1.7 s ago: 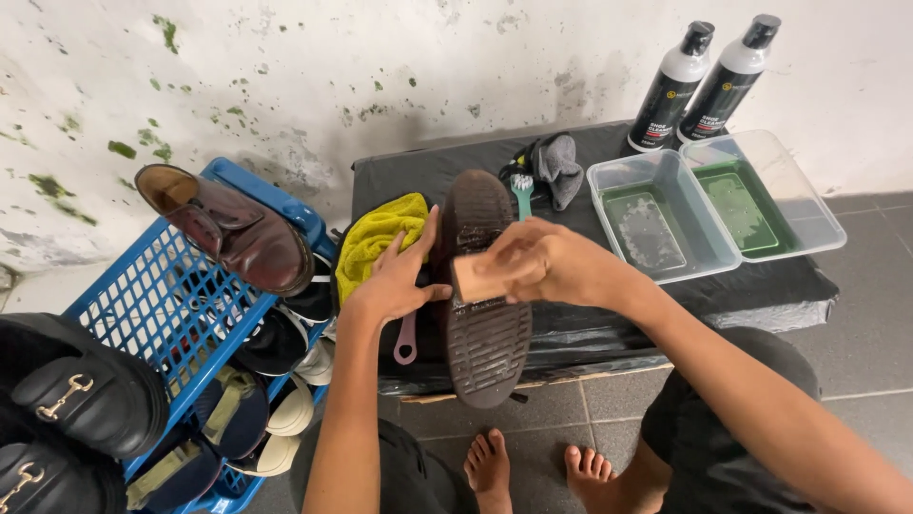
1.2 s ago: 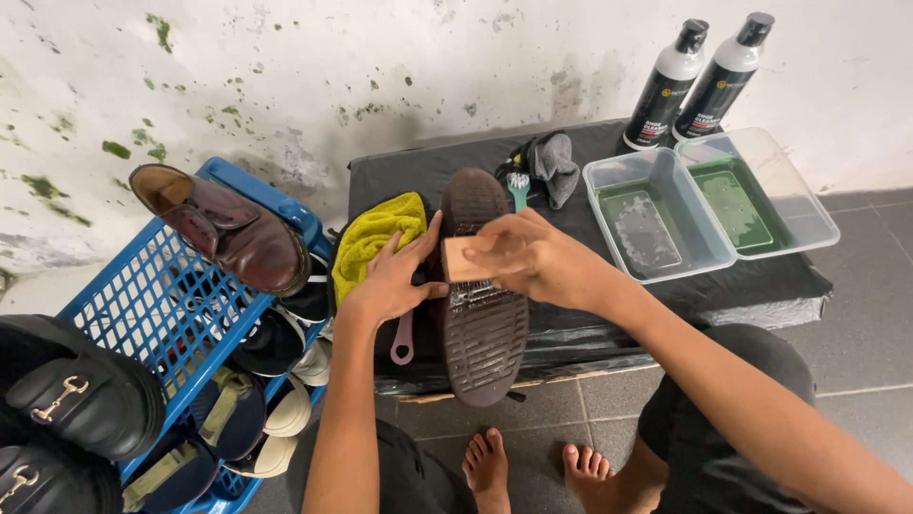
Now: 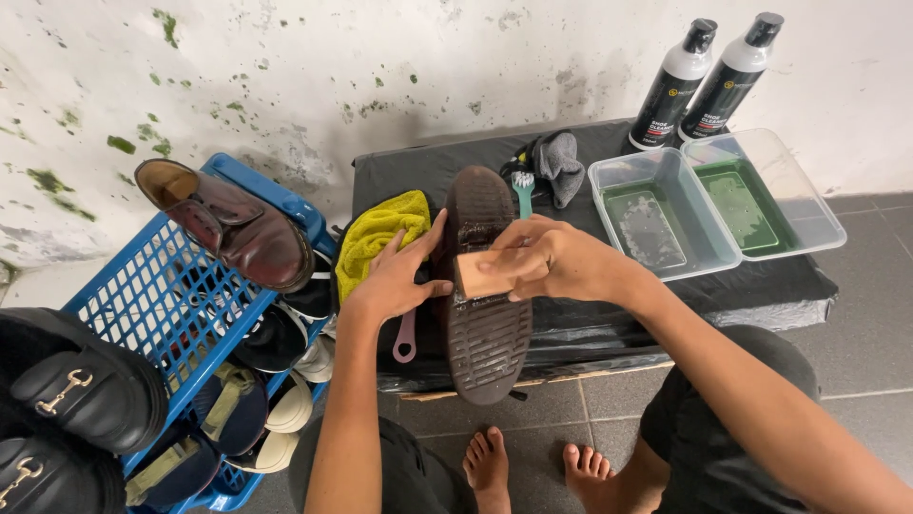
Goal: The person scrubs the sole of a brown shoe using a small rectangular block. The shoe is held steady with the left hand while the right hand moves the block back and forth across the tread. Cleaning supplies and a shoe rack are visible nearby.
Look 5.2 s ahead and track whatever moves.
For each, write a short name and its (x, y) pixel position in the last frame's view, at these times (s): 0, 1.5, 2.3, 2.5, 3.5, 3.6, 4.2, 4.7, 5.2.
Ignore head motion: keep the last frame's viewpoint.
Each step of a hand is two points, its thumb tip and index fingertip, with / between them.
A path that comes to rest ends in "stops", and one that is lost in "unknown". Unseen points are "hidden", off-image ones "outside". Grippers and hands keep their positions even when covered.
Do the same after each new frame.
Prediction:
small rectangular wooden scrub brush: (491, 271) (499, 252) (499, 252) (497, 250) (494, 253) (496, 247) (494, 250) (492, 258) (497, 271)
right hand: (510, 297)/(492, 281) (505, 281)/(494, 261) (505, 275)/(478, 245) (504, 274)/(477, 242) (510, 284)/(505, 270) (497, 277)/(487, 264) (503, 275)/(488, 265) (499, 280)/(478, 266) (521, 291)/(501, 295)

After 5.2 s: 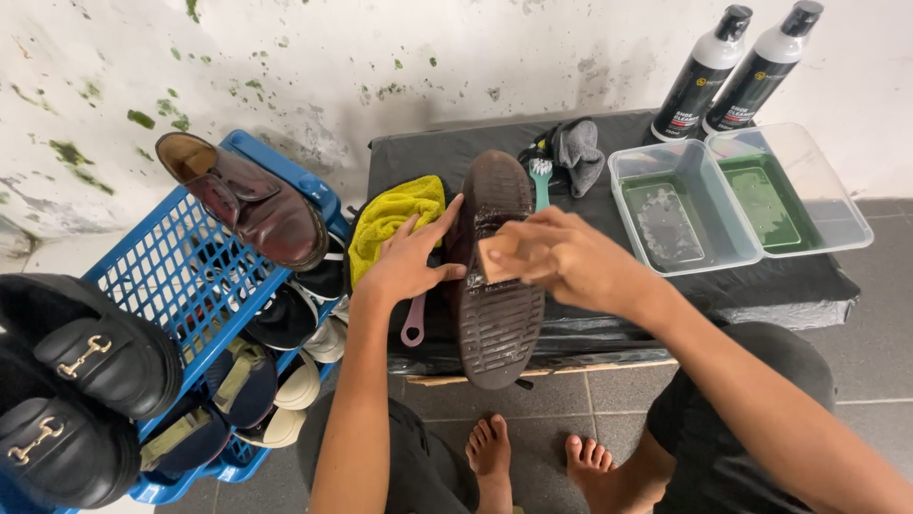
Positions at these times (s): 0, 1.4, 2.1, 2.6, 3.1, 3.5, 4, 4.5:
right hand: (533, 278)/(512, 281) (530, 280)/(515, 271) (531, 272)/(513, 260) (539, 272)/(518, 269) (532, 273)/(514, 282) (527, 281)/(510, 287) (542, 269)/(517, 270) (517, 282)/(500, 283)

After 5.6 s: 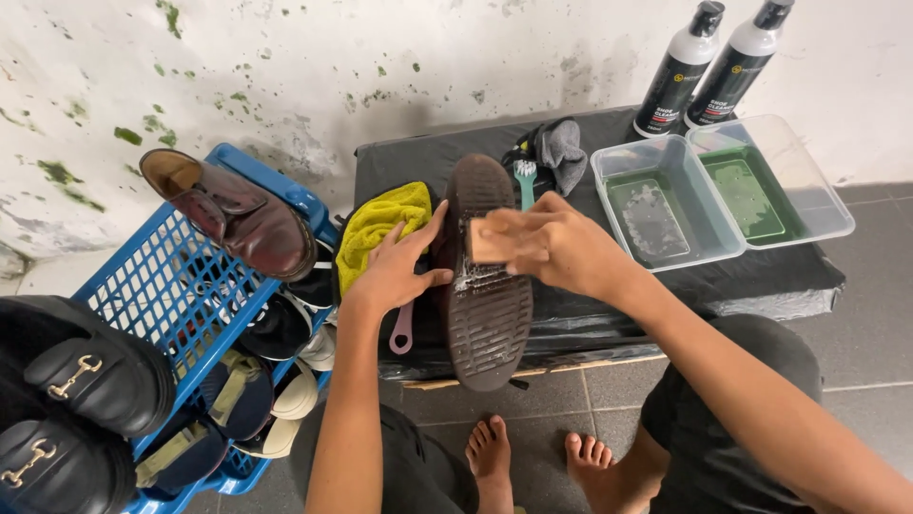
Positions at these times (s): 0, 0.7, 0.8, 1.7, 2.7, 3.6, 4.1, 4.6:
small rectangular wooden scrub brush: (501, 240) (510, 264) (515, 236) (499, 250) (500, 242) (497, 242) (481, 265) (499, 251)
right hand: (501, 271)/(497, 257) (528, 290)/(525, 289) (531, 269)/(533, 262) (513, 277)/(499, 257) (512, 269)/(496, 254) (503, 268)/(489, 248) (491, 288)/(484, 281) (521, 275)/(502, 271)

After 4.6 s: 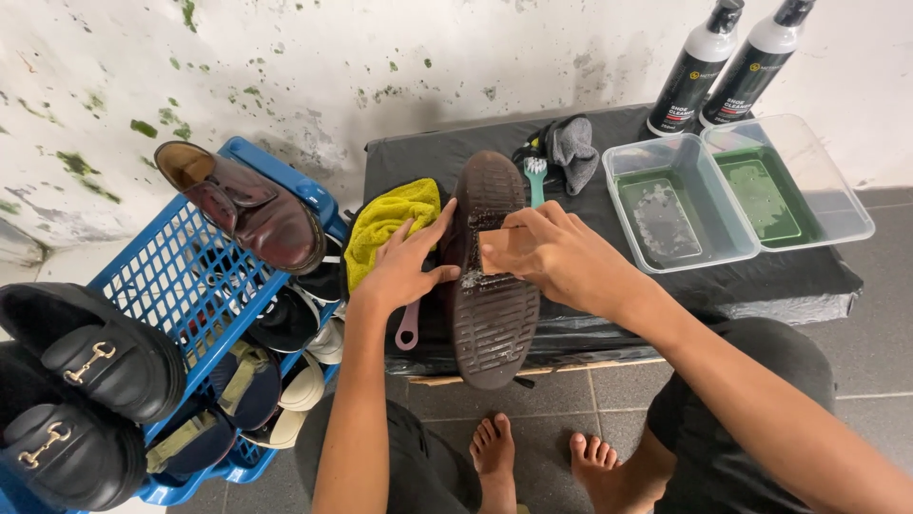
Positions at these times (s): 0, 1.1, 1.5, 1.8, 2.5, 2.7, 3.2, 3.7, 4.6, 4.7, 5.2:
small rectangular wooden scrub brush: (508, 250) (536, 245) (538, 238) (523, 254) (509, 233) (504, 261) (516, 246) (497, 234) (493, 250) (490, 252) (476, 239)
left hand: (465, 270)/(451, 200) (463, 267)/(450, 201) (465, 267)/(450, 201) (462, 268)/(449, 200) (462, 268)/(448, 202) (463, 270)/(450, 202) (462, 269)/(448, 202) (460, 274)/(446, 207) (450, 257)/(443, 218) stops
right hand: (530, 275)/(510, 270) (547, 267)/(530, 260) (549, 262)/(535, 255) (534, 277)/(518, 267) (506, 265)/(498, 245) (507, 285)/(492, 270) (504, 276)/(493, 261) (497, 262)/(487, 239) (489, 264)/(482, 273) (489, 268)/(481, 277) (460, 256)/(444, 215)

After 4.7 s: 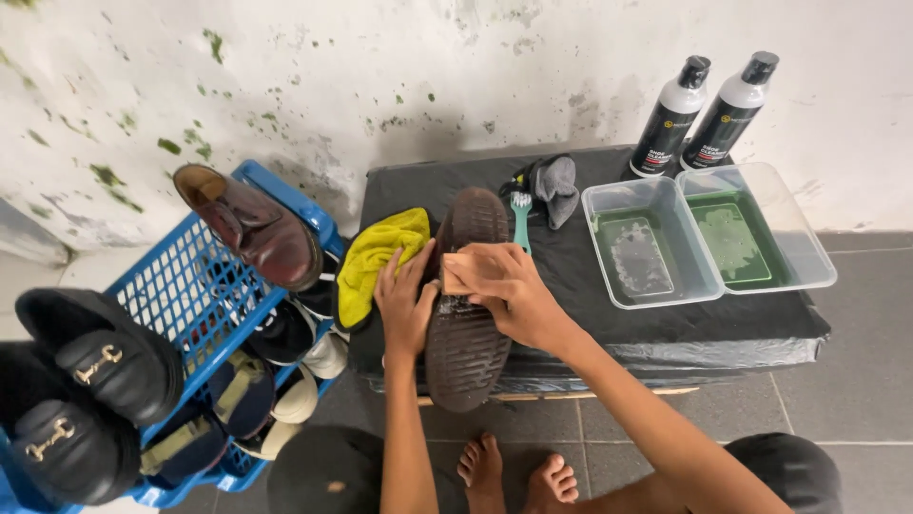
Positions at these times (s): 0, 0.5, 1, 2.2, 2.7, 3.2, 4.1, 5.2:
small rectangular wooden scrub brush: (468, 274) (455, 261) (450, 266) (468, 257) (480, 278) (470, 296) (471, 273) (466, 279)
right hand: (465, 289)/(459, 297) (440, 276)/(428, 237) (440, 258)/(456, 265) (460, 231)/(471, 240) (478, 255)/(491, 271) (466, 272)/(479, 282) (479, 247)/(487, 271) (465, 251)/(476, 270)

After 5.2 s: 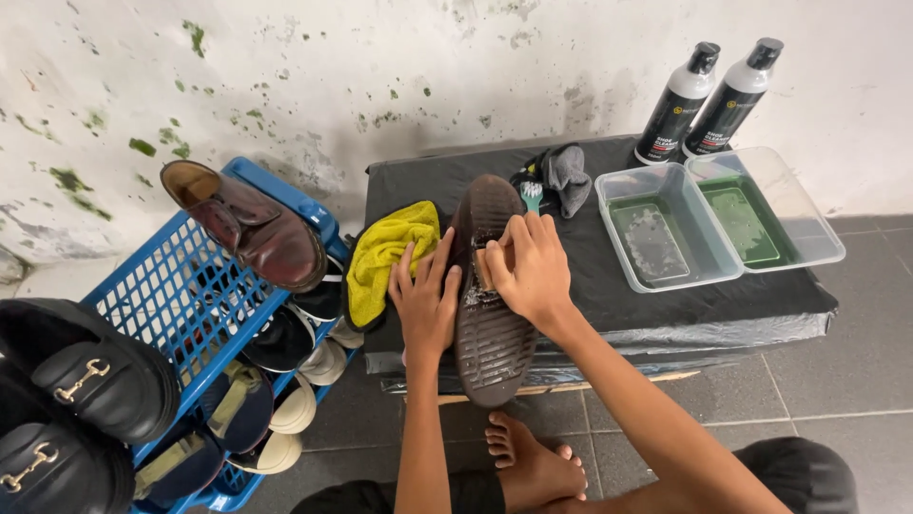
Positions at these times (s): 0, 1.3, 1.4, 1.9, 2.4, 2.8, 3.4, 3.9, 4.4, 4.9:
right hand: (496, 238)/(507, 257) (499, 238)/(512, 260) (500, 239)/(513, 260) (508, 235)/(515, 258) (507, 240)/(520, 262) (507, 243)/(519, 266) (503, 250)/(515, 269) (505, 254)/(516, 276) (508, 248)/(520, 266) (509, 250)/(520, 262)

